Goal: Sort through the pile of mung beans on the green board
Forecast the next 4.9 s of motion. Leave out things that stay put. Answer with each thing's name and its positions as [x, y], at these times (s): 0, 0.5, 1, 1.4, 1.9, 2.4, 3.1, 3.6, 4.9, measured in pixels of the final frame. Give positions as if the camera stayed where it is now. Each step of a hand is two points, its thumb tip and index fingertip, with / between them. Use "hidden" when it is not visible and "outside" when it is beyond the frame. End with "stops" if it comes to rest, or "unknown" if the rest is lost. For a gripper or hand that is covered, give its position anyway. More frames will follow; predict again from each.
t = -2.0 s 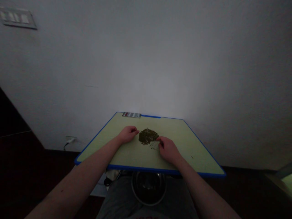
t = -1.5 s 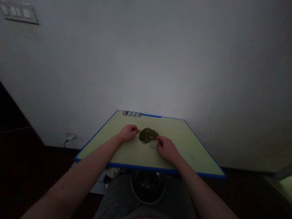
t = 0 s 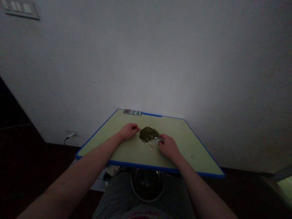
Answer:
clear plastic scraper: [156, 141] [155, 141] [161, 141] [158, 140] [163, 142] [155, 138] [156, 140] [157, 139] [152, 150]
right hand: [160, 141]/[158, 137] [160, 140]/[158, 137] [166, 142]/[165, 138] [163, 141]/[161, 137] [167, 141]/[166, 138] [159, 139]/[157, 135] [160, 141]/[157, 137] [161, 139]/[159, 136] [157, 148]/[152, 144]

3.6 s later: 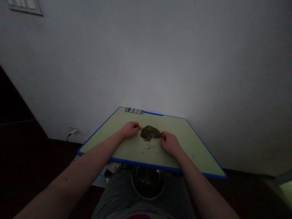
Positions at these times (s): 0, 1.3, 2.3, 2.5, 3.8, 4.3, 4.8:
clear plastic scraper: [159, 137] [153, 149] [157, 158] [156, 158] [151, 152] [152, 157] [154, 159]
right hand: [163, 138]/[160, 135] [159, 147]/[154, 143] [163, 156]/[158, 152] [163, 157]/[157, 152] [156, 151]/[150, 146] [159, 156]/[153, 151] [160, 157]/[155, 152]

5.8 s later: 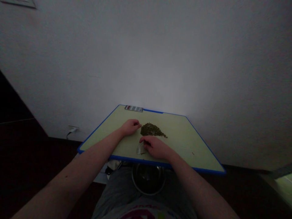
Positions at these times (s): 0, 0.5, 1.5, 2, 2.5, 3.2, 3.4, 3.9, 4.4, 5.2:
clear plastic scraper: [141, 148] [144, 153] [149, 156] [158, 151] [158, 134] [152, 137] [152, 139] [154, 134] [152, 140] [152, 139]
right hand: [147, 146]/[140, 143] [150, 151]/[144, 147] [155, 154]/[150, 150] [164, 152]/[159, 146] [162, 136]/[160, 131] [157, 138]/[153, 134] [158, 139]/[154, 135] [159, 137]/[155, 133] [159, 140]/[154, 136] [157, 138]/[153, 134]

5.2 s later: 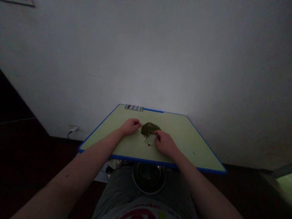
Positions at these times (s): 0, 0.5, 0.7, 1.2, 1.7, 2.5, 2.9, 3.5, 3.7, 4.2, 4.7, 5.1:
clear plastic scraper: [152, 138] [151, 139] [153, 138] [154, 137] [159, 137] [158, 138] [153, 134] [148, 138] [146, 142] [146, 149] [149, 153] [149, 153]
right hand: [157, 138]/[154, 133] [157, 138]/[154, 133] [159, 137]/[156, 133] [159, 138]/[157, 133] [164, 138]/[163, 136] [164, 138]/[162, 136] [158, 136]/[154, 133] [152, 137]/[147, 134] [150, 140]/[143, 137] [151, 148]/[145, 145] [154, 151]/[150, 147] [155, 151]/[150, 147]

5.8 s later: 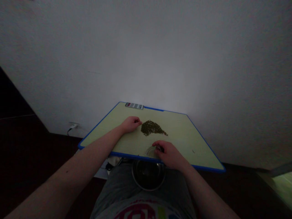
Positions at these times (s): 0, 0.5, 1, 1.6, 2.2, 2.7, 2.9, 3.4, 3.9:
clear plastic scraper: [152, 151] [153, 153] [154, 147] [168, 139] [144, 142] [144, 142] [144, 148] [164, 138] [147, 143]
right hand: [157, 151]/[153, 146] [160, 153]/[155, 148] [159, 148]/[156, 143] [172, 138]/[170, 134] [149, 143]/[144, 138] [150, 144]/[145, 140] [152, 148]/[147, 143] [169, 138]/[167, 134] [153, 143]/[149, 138]

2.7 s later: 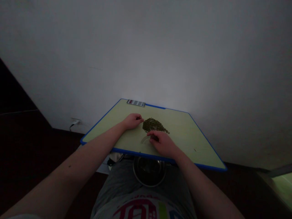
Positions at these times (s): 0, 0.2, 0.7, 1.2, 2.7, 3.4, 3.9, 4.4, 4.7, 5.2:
clear plastic scraper: [146, 139] [146, 145] [167, 136] [149, 140] [168, 132] [157, 130] [158, 130] [151, 127] [150, 130] [150, 134]
right hand: [152, 141]/[147, 137] [154, 145]/[149, 140] [171, 136]/[169, 132] [155, 140]/[151, 135] [173, 134]/[170, 129] [162, 133]/[158, 129] [163, 131]/[160, 127] [155, 127]/[151, 124] [154, 130]/[150, 127] [156, 135]/[151, 132]

